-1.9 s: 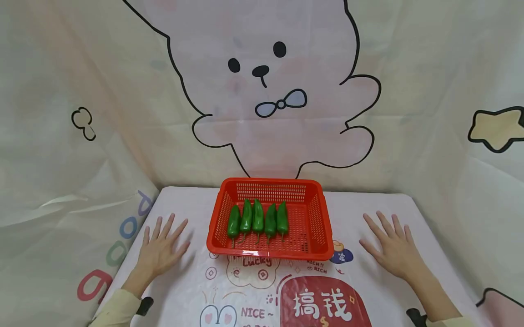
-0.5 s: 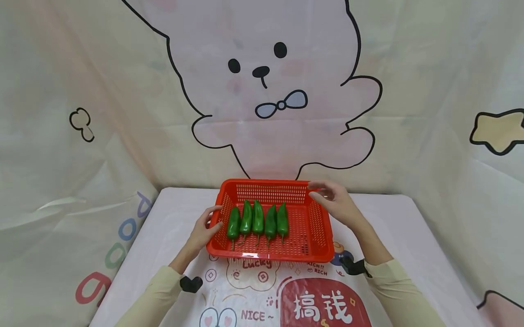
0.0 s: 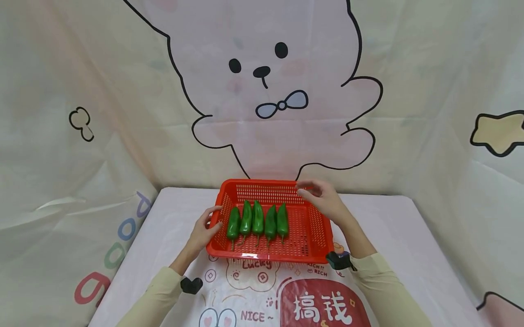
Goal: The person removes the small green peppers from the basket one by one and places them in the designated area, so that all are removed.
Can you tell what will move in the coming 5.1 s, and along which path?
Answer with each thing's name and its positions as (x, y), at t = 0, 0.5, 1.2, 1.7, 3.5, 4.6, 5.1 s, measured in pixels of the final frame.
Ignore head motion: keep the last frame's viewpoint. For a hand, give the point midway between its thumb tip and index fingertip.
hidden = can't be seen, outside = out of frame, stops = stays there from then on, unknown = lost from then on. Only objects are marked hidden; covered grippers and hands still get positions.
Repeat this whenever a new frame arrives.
right hand: (303, 190) (295, 185) (291, 182) (288, 190) (282, 212) (279, 213) (279, 215)

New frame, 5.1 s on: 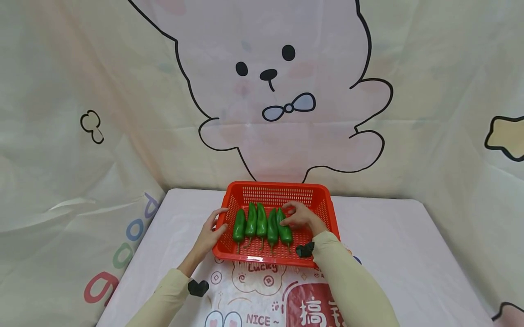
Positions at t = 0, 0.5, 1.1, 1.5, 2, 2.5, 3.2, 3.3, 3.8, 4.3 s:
small green pepper: (284, 227) (280, 222) (279, 204) (284, 204) (299, 200) (316, 196) (339, 203) (341, 203) (353, 205) (356, 211)
right hand: (285, 218) (282, 211) (286, 192) (291, 190) (306, 186) (322, 182) (346, 191) (349, 191) (361, 192) (364, 200)

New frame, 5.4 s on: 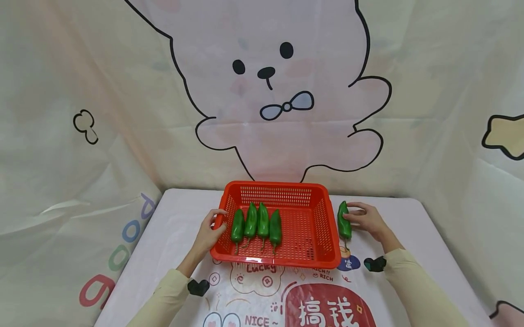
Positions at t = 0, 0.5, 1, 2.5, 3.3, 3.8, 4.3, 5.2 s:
right hand: (350, 211) (352, 213) (364, 213) (340, 208) (308, 204) (292, 203) (285, 192) (283, 202)

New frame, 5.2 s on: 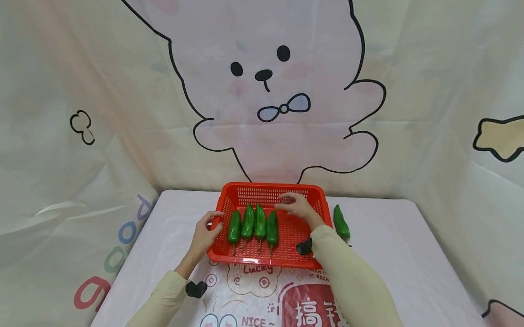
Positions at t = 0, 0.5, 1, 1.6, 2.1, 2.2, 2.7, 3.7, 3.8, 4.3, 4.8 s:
small green pepper: (272, 229) (272, 229) (272, 230) (272, 230) (273, 230) (272, 230) (270, 223) (272, 199) (272, 197) (276, 194) (287, 196)
right hand: (280, 203) (275, 213) (271, 218) (272, 219) (274, 219) (274, 218) (275, 209) (282, 184) (282, 182) (285, 176) (295, 177)

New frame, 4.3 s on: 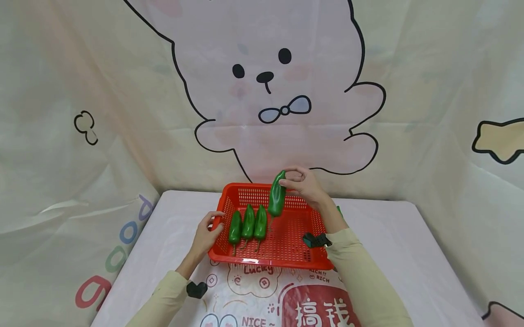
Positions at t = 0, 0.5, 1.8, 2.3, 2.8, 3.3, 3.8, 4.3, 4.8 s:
small green pepper: (277, 194) (288, 197) (326, 202) (351, 213) (361, 222) (361, 225) (356, 225) stops
right hand: (286, 177) (295, 178) (334, 183) (358, 195) (367, 204) (365, 208) (357, 209) (357, 212) (361, 213)

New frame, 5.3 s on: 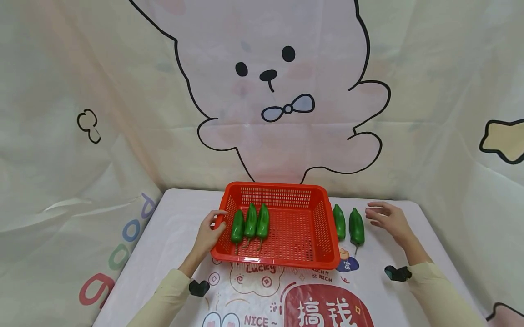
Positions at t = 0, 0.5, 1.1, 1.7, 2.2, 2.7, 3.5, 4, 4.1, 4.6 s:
right hand: (372, 209) (369, 210) (359, 208) (348, 207) (333, 203) (308, 196) (279, 194) (273, 193) (273, 192) (271, 201)

